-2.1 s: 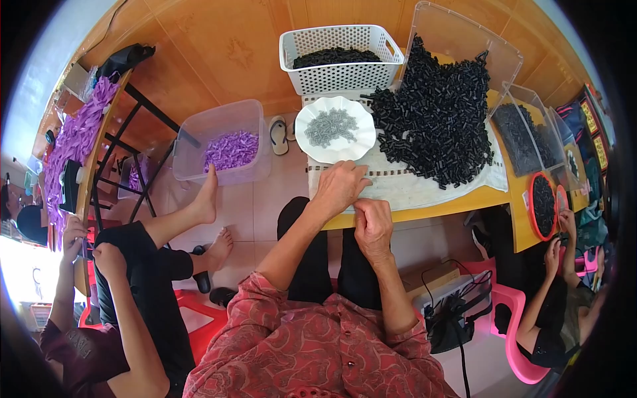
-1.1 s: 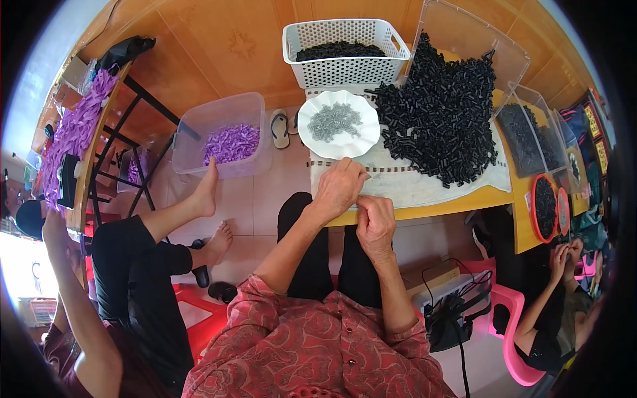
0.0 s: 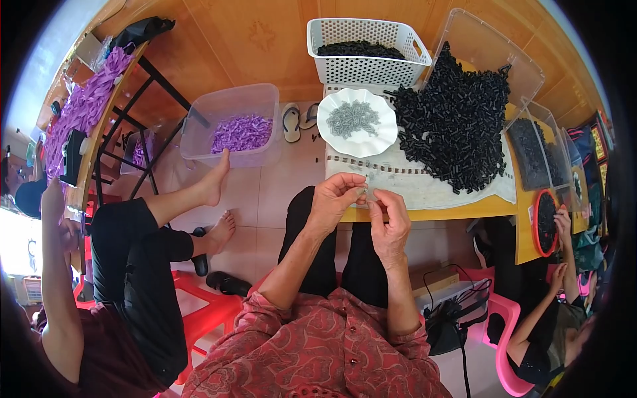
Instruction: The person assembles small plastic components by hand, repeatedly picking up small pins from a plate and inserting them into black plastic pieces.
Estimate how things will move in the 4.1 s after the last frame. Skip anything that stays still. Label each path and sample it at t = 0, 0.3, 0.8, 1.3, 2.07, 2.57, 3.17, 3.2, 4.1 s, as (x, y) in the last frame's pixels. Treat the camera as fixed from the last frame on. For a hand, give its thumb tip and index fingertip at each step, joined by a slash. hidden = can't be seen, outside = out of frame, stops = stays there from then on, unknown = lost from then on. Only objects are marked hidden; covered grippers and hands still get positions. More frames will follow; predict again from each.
left hand: (360, 190)/(363, 180) (362, 197)/(365, 188) (365, 197)/(368, 193) (366, 198)/(367, 196) (365, 198)/(368, 194) (363, 198)/(367, 195) (361, 197)/(363, 195) stops
right hand: (376, 203)/(379, 194) (370, 202)/(370, 196) (376, 201)/(375, 198) (376, 199)/(375, 197) (374, 201)/(373, 196) (372, 204)/(377, 197) (369, 205)/(369, 195) (368, 204)/(368, 195) (362, 207)/(367, 204)

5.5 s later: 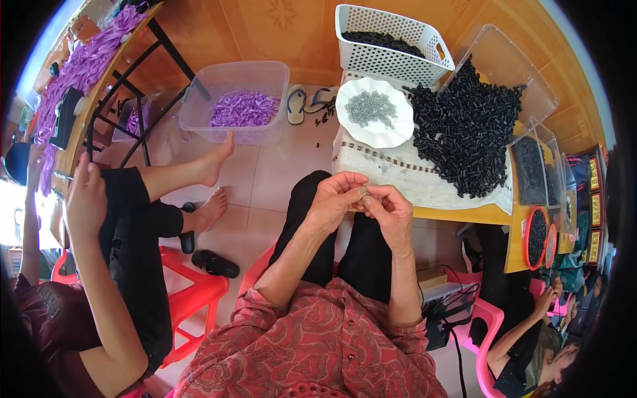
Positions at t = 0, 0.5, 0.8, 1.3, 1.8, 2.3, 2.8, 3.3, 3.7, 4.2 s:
left hand: (362, 189)/(365, 182) (360, 188)/(363, 182) (360, 184)/(362, 178) (352, 194)/(349, 186) stops
right hand: (367, 198)/(369, 192) (367, 194)/(370, 194) (383, 191)/(386, 191) (414, 181)/(415, 176) (421, 176)/(421, 171) (397, 181)/(392, 170) (395, 186)/(390, 173) (388, 192)/(382, 180) (428, 193)/(429, 187) (445, 177)/(449, 170)

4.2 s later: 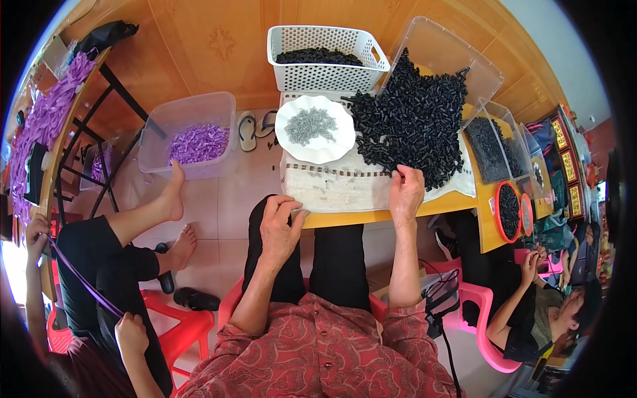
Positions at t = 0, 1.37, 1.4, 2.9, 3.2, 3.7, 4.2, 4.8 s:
small black plastic sleeve: (397, 171) (326, 218) (326, 217) (316, 214) (316, 216) (315, 218) stops
left hand: (304, 214)/(298, 207) (321, 219)/(324, 211) (320, 218)/(323, 211) (313, 220)/(313, 205) (314, 222)/(313, 207) (312, 225)/(313, 212) (314, 225)/(316, 212) (315, 227)/(317, 217)
right hand: (397, 176)/(399, 169) (333, 222)/(332, 217) (330, 222)/(330, 218) (330, 217)/(330, 213) (326, 219)/(328, 216) (323, 222)/(325, 220) stops

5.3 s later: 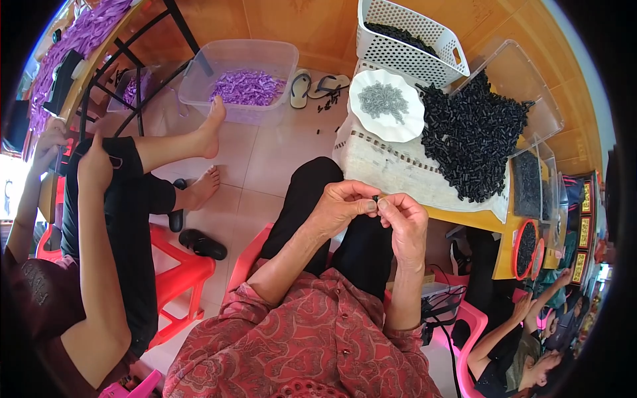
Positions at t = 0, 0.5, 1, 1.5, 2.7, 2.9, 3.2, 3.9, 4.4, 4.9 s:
small black plastic sleeve: (375, 199) (376, 202) (376, 199) (375, 197) (377, 195) (376, 195) (379, 199) (389, 211) (394, 217) (395, 220)
left hand: (371, 204)/(376, 193) (372, 208)/(376, 196) (372, 204)/(376, 194) (370, 198)/(375, 188) (368, 197)/(376, 185) (368, 198)/(375, 185) (370, 202)/(376, 188) (381, 213)/(389, 200) (385, 219)/(393, 206) (387, 223)/(395, 213)
right hand: (384, 202)/(382, 204) (383, 206)/(383, 208) (382, 204)/(384, 205) (381, 204)/(381, 197) (388, 207)/(390, 202) (385, 209)/(389, 202) (384, 210)/(388, 205) (394, 223)/(397, 217) (404, 223)/(406, 217) (404, 225)/(407, 221)

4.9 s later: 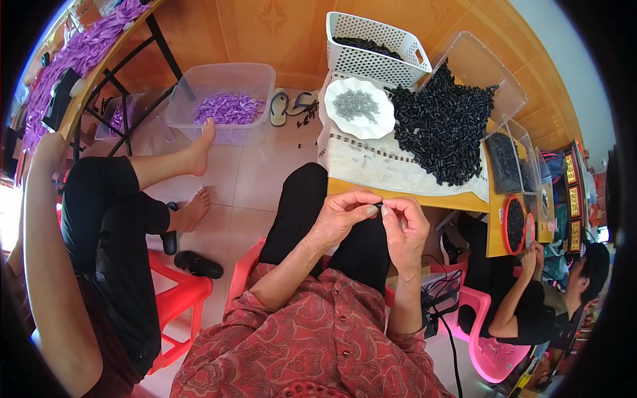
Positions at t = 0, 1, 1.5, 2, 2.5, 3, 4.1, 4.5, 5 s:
small black plastic sleeve: (379, 205) (369, 208) (365, 207) (360, 200) (361, 200) (361, 200) (359, 200) stops
left hand: (372, 209)/(378, 199) (363, 208)/(369, 199) (360, 210)/(368, 200) (355, 202)/(363, 193) unknown
right hand: (388, 208)/(390, 203) (378, 210)/(378, 206) (393, 199)/(394, 196) (428, 166)/(430, 161) (423, 168)/(427, 164) (420, 177)/(421, 172) (420, 170)/(423, 165) (413, 177)/(416, 169) (415, 178)/(419, 171)

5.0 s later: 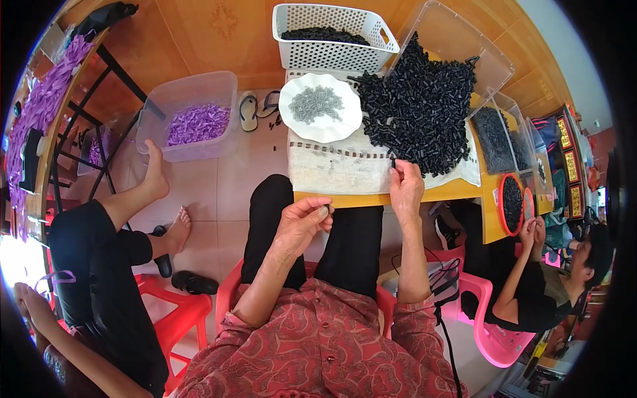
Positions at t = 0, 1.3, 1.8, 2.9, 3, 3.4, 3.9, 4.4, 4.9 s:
small black plastic sleeve: (327, 207) (328, 207) (332, 212) (339, 215) (338, 218) (338, 222) (337, 224) (334, 226) (333, 230)
small black plastic piece: hidden hidden (397, 164) (351, 217) (349, 219) (346, 222) (342, 229) (339, 231) (339, 234)
left hand: (322, 210)/(328, 201) (322, 211)/(327, 200) (327, 218)/(331, 202) (328, 220)/(336, 203) (329, 224)/(335, 205) (331, 227)/(336, 212) (329, 226)/(338, 213) (326, 226)/(333, 219) (324, 230)/(331, 222)
right hand: (395, 172)/(398, 164) (399, 163)/(399, 157) (399, 170)/(401, 165) (358, 223)/(358, 213) (357, 223)/(357, 214) (354, 226)/(353, 218) (350, 231)/(349, 225) (346, 234)/(345, 229) (343, 237)/(345, 233)

